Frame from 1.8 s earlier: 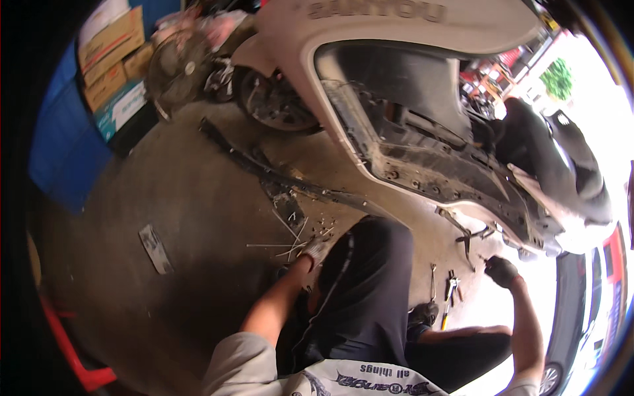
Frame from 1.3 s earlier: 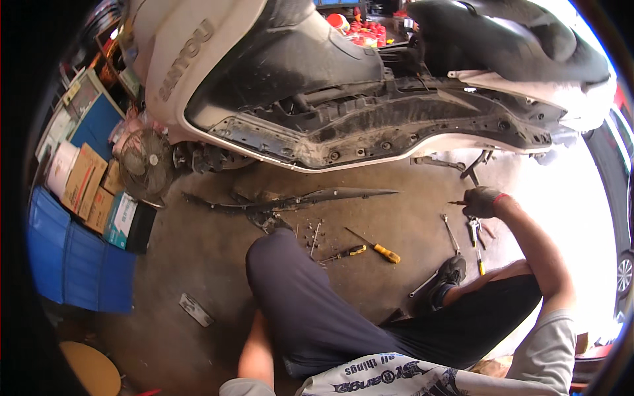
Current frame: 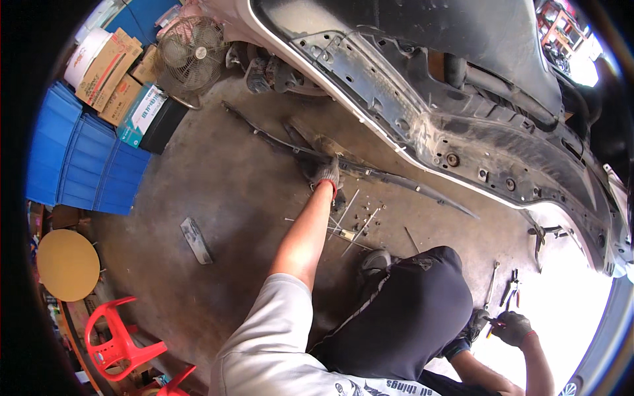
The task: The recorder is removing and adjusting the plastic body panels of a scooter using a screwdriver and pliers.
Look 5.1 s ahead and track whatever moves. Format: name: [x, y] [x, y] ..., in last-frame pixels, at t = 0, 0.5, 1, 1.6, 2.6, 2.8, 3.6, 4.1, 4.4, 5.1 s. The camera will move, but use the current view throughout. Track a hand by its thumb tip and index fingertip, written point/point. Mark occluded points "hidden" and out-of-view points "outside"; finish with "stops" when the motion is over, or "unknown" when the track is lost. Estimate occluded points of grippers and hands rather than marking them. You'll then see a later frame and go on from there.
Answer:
long black plastic side panel: [352, 167] [350, 170] [369, 201] [392, 228] [420, 199] [453, 200] [552, 192] [567, 174] [568, 167] [571, 178]
red-handled pliers: [493, 322] [469, 303] [445, 284] stops
left hand: [334, 155]/[340, 165] [335, 153]/[339, 161] [340, 190]/[346, 188] [369, 235]/[374, 233] [336, 185]/[350, 175] [345, 184]/[360, 174] [493, 162]/[509, 177] [484, 118]/[489, 130] [484, 111]/[492, 126] [466, 106]/[481, 123]
right hand: [492, 331]/[497, 325] [457, 305]/[463, 298] [453, 257]/[449, 253] [509, 274]/[502, 262] [562, 298]/[556, 277] [581, 305]/[576, 280] [605, 333]/[610, 313] [617, 282]/[620, 265] [618, 272]/[620, 254] [612, 255]/[608, 254]

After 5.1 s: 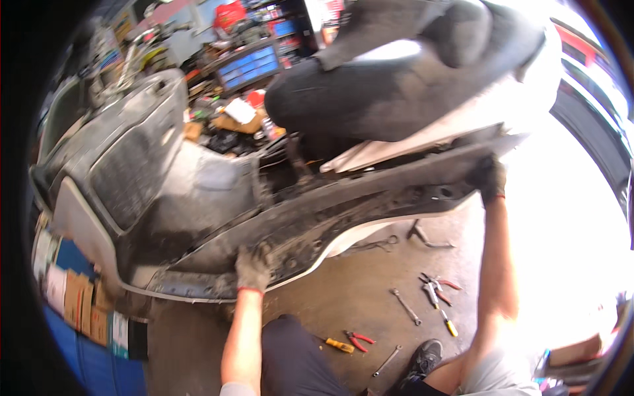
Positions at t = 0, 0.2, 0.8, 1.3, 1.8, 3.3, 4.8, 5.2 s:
long black plastic side panel: [352, 190] [359, 188] [353, 185] [337, 189] [335, 189] [313, 196] [291, 205] [292, 206]
left hand: [233, 249]/[250, 246] [232, 247]/[248, 245] [234, 247]/[248, 243] [236, 244]/[253, 243] [237, 245]/[255, 244] [248, 237]/[262, 242] [205, 250]/[190, 270] [214, 245]/[195, 265]
right hand: [482, 154]/[477, 160] [487, 150]/[479, 152] [482, 151]/[479, 149] [474, 147]/[474, 148] [468, 144]/[473, 146] [479, 141]/[476, 141] stops

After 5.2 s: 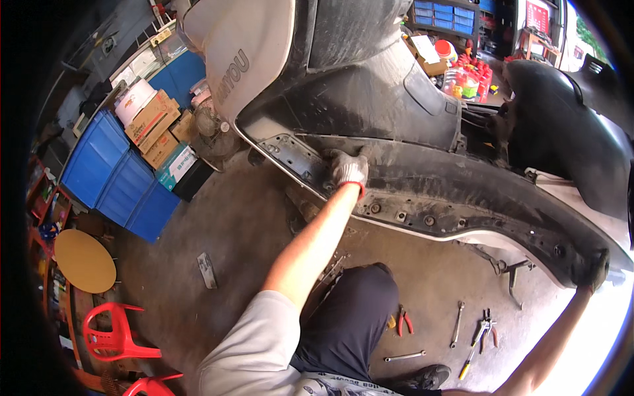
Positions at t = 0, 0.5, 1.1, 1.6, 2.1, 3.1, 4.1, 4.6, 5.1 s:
long black plastic side panel: [471, 174] [479, 178] [477, 176] [478, 176] [484, 180] [520, 193] [563, 215] [580, 224] [586, 225]
left hand: [372, 150]/[333, 154] [345, 152]/[340, 158] [359, 145]/[314, 144] [361, 144]/[322, 141] [435, 150]/[442, 128] [476, 173]/[488, 141] [523, 196]/[527, 146] [509, 189]/[513, 135] [503, 190]/[502, 129]
right hand: [607, 254]/[603, 252] [608, 247]/[604, 244] [608, 250]/[603, 247] [607, 249]/[602, 248] [608, 254]/[602, 251] [604, 248]/[604, 264] [606, 251]/[609, 264] [623, 258]/[623, 266] unknown

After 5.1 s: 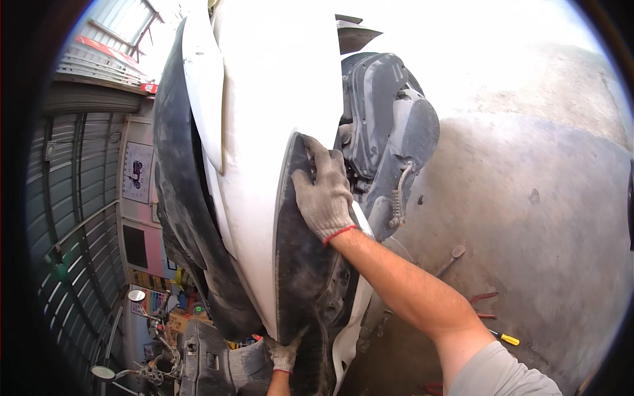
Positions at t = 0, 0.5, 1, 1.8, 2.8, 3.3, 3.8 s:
long black plastic side panel: [299, 277] [298, 274] [294, 298] [295, 315] [302, 326] [311, 325] [319, 328]
left hand: [302, 339]/[262, 335] [305, 336]/[263, 336] [302, 334]/[263, 333] [305, 341]/[269, 334] [281, 329]/[278, 329] [298, 357]/[284, 354] [303, 365]/[287, 362]
right hand: [302, 175]/[311, 140] [307, 173]/[313, 146] [297, 178]/[334, 162] [333, 143]/[330, 146] [335, 141]/[330, 136] [367, 123]/[360, 99] [375, 89]/[366, 71]

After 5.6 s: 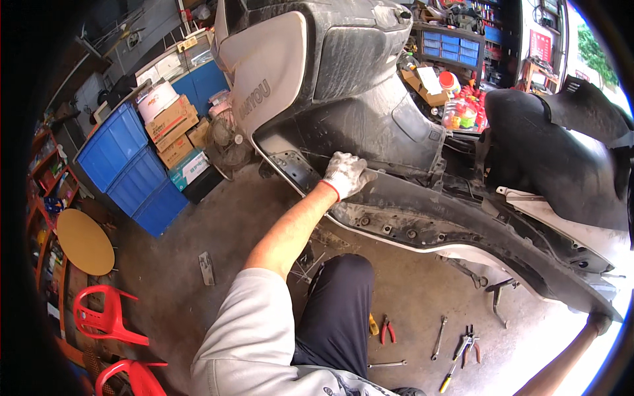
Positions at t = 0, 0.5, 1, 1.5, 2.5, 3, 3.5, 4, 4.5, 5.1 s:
long black plastic side panel: [451, 211] [435, 216] [444, 219] [429, 204] [431, 210] [432, 206] [428, 202] [427, 202] [420, 255] [379, 340]
left hand: [368, 175]/[354, 166] [375, 173]/[358, 170] [372, 174]/[357, 171] [373, 170]/[373, 162] [329, 172]/[311, 161] [330, 168]/[310, 165] [312, 155]/[309, 156] [305, 154]/[311, 156] [281, 188]/[289, 187] [300, 255]/[300, 256]
right hand: [592, 300]/[592, 291] [606, 307]/[609, 301] [591, 311]/[593, 308] [608, 281]/[613, 269] [358, 166]/[369, 165] [353, 163]/[364, 165] [355, 163]/[367, 163] [359, 168]/[368, 167] [351, 223]/[352, 210] [356, 247]/[362, 243]

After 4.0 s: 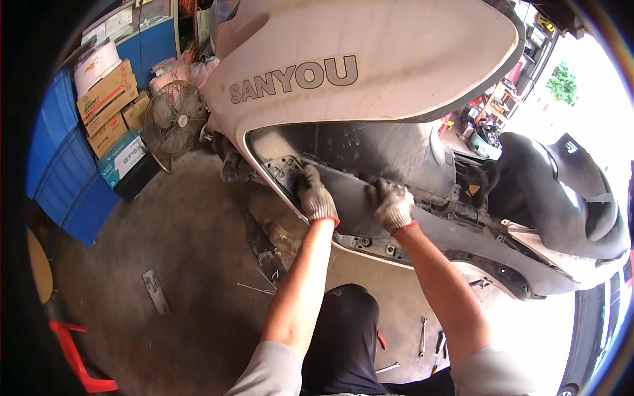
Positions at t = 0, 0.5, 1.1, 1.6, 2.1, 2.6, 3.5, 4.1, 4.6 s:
long black plastic side panel: [441, 230] [435, 280] [381, 351] stops
left hand: [306, 168]/[306, 168] [283, 214]/[284, 207] [289, 276]/[286, 276] [291, 287]/[288, 283] [293, 264]/[291, 260] [348, 244]/[348, 237] [323, 190]/[319, 185] [320, 172]/[314, 167] [321, 170]/[315, 166]
right hand: [371, 190]/[377, 187] [365, 252]/[364, 236] [358, 269]/[362, 264] [356, 231]/[362, 220] [358, 227]/[364, 221] [359, 244]/[359, 236] [409, 250]/[408, 241] [409, 253]/[411, 241] [407, 255]/[409, 241]

